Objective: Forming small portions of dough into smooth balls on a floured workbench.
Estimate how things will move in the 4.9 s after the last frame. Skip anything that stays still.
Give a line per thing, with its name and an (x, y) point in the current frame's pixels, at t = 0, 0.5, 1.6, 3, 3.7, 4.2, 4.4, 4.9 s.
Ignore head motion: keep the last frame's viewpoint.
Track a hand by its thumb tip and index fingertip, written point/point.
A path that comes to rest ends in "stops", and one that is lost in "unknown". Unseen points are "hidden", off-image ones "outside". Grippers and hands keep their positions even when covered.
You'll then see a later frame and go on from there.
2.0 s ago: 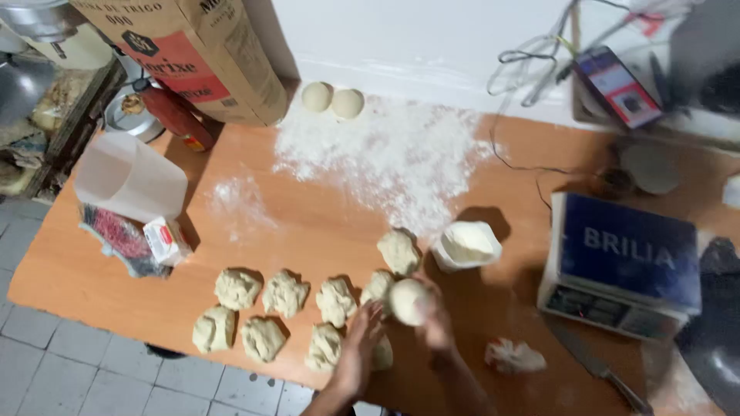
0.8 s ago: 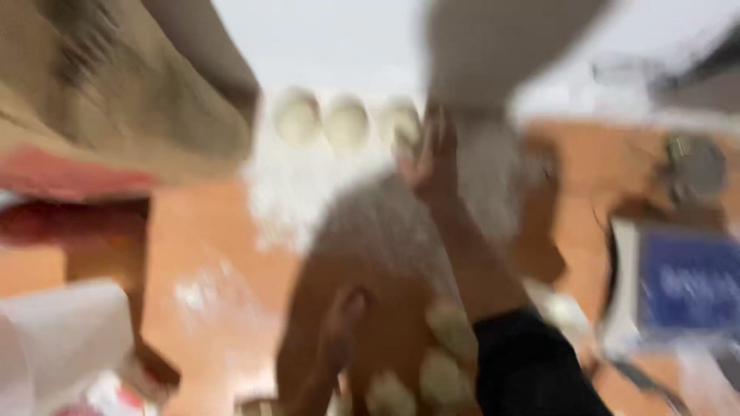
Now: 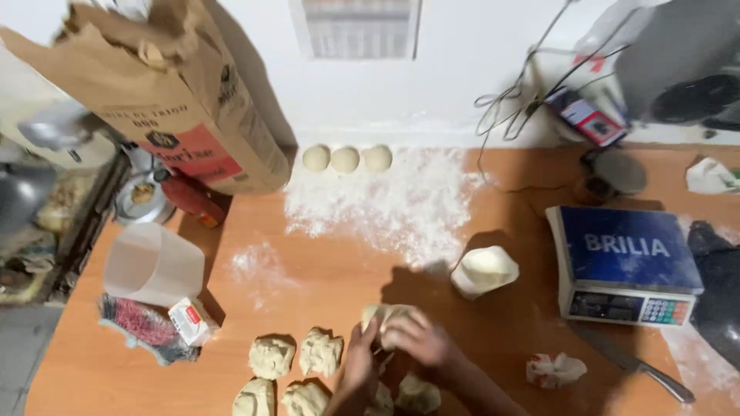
pale dough portion: (391, 324) (465, 356) outside (544, 394) outside outside (471, 414) outside
left hand: (369, 320)/(380, 321) (430, 349)/(415, 331) (414, 348)/(428, 347) (478, 353)/(477, 336) (452, 342)/(461, 345) (430, 342)/(455, 348) (435, 351)/(445, 339) (424, 350)/(450, 335)
right hand: (396, 345)/(390, 338) (436, 339)/(441, 321) (449, 352)/(433, 346) (509, 338)/(501, 331) (486, 351)/(482, 334) (454, 365)/(466, 344) (479, 340)/(474, 330) (461, 380)/(448, 353)

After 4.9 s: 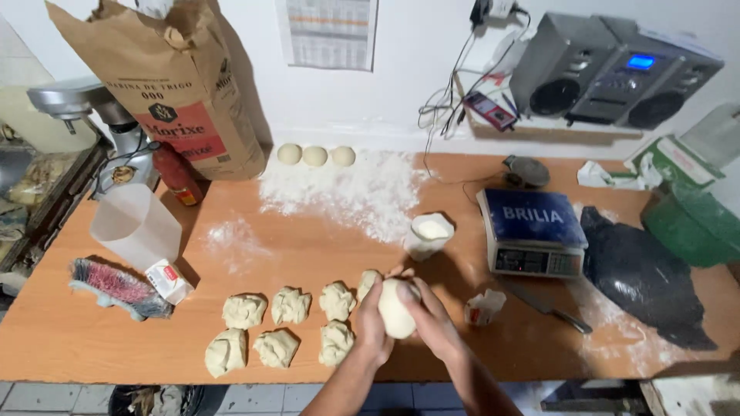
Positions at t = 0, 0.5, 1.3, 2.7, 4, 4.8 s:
pale dough portion: (397, 307) (431, 281) (488, 270) (423, 305) (504, 303) (449, 311)
left hand: (377, 275)/(399, 267) (397, 248)/(427, 237) (436, 255)/(476, 245) (365, 252)/(410, 227) (440, 268)/(470, 247) (393, 245)/(439, 229)
right hand: (405, 288)/(397, 280) (424, 324)/(448, 259) (485, 302)/(495, 230) (405, 349)/(425, 275) (497, 336)/(492, 261) (435, 368)/(448, 278)

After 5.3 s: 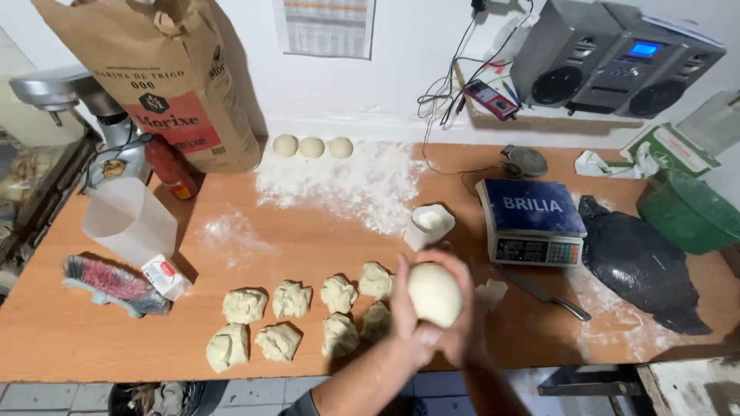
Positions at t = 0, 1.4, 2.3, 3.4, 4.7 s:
pale dough portion: (435, 294) (472, 278) (499, 266) (434, 289) (395, 138)
left hand: (389, 249)/(424, 240) (418, 245)/(439, 229) (410, 245)/(407, 222) (360, 311)/(359, 299) (284, 233)/(271, 223)
right hand: (416, 332)/(430, 256) (458, 312)/(462, 253) (520, 272)/(498, 242) (450, 284)/(439, 282) (400, 159)/(392, 136)

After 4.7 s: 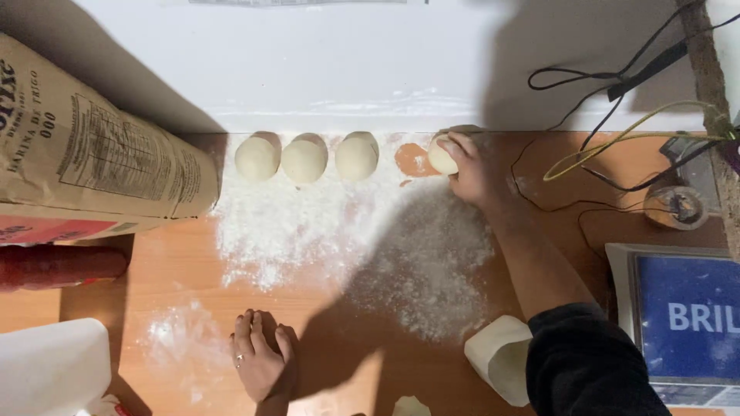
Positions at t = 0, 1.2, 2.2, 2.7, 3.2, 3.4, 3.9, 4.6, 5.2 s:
smooth dough ball: (356, 156) (368, 155) stops
pale dough portion: (410, 408) (410, 408) (410, 408) (410, 408) (410, 408) (410, 408) outside outside outside
left hand: (278, 329)/(256, 314) (272, 329)/(250, 314) (270, 324)/(247, 307) (271, 325)/(248, 307) (271, 327)/(249, 311) (277, 325)/(253, 307) (304, 406)/(308, 396) outside outside
right hand: (452, 179)/(440, 140) (349, 175)/(368, 135) (313, 180)/(305, 149) (261, 181)/(239, 162) (233, 210)/(241, 161) (302, 363)/(302, 329) outside/(414, 386) outside outside

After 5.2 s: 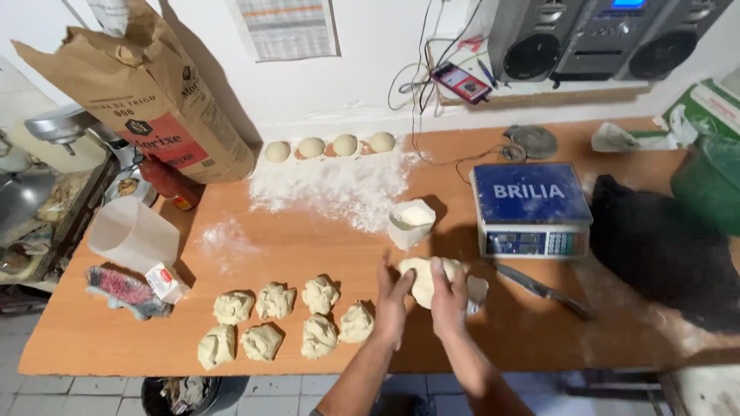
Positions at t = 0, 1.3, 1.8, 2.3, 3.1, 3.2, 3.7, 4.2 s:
pale dough portion: (428, 281) (391, 269) (389, 265) (399, 275) (419, 292) (411, 288) (387, 272) (360, 262)
left hand: (411, 278)/(399, 262) (363, 247)/(382, 258) (359, 244)/(379, 255) (373, 251)/(392, 261) (391, 262)/(408, 266) (382, 265)/(396, 275) (365, 254)/(380, 260) (338, 249)/(356, 237)
right hand: (438, 264)/(437, 263) (404, 251)/(409, 241) (404, 244)/(407, 232) (412, 251)/(414, 247) (429, 275)/(419, 270) (427, 262)/(407, 282) (393, 251)/(402, 239) (333, 269)/(373, 222)

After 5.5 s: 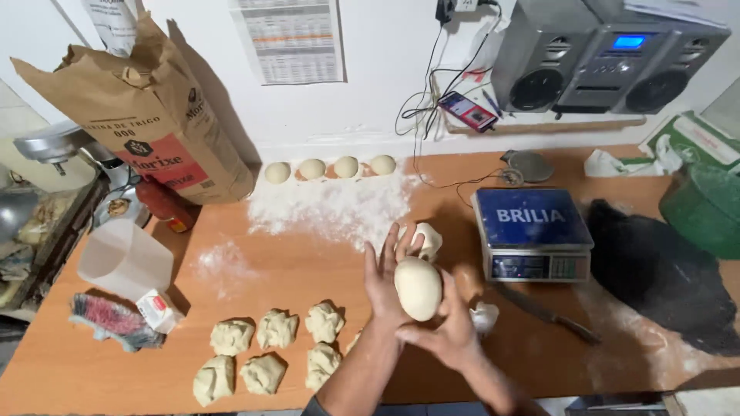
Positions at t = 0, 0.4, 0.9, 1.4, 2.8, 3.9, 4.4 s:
pale dough portion: (417, 289) (480, 316) (483, 325) (480, 320) (420, 308) (423, 335) (433, 300)
left hand: (373, 243)/(405, 221) (429, 284)/(467, 266) (429, 278)/(464, 260) (434, 286)/(480, 272) (371, 283)/(409, 276) (339, 305)/(353, 298) (378, 328)/(382, 318)
right hand: (401, 332)/(426, 265) (473, 334)/(486, 279) (474, 368)/(488, 297) (465, 354)/(478, 286) (399, 325)/(422, 269) (407, 357)/(436, 318) (433, 322)/(427, 294)

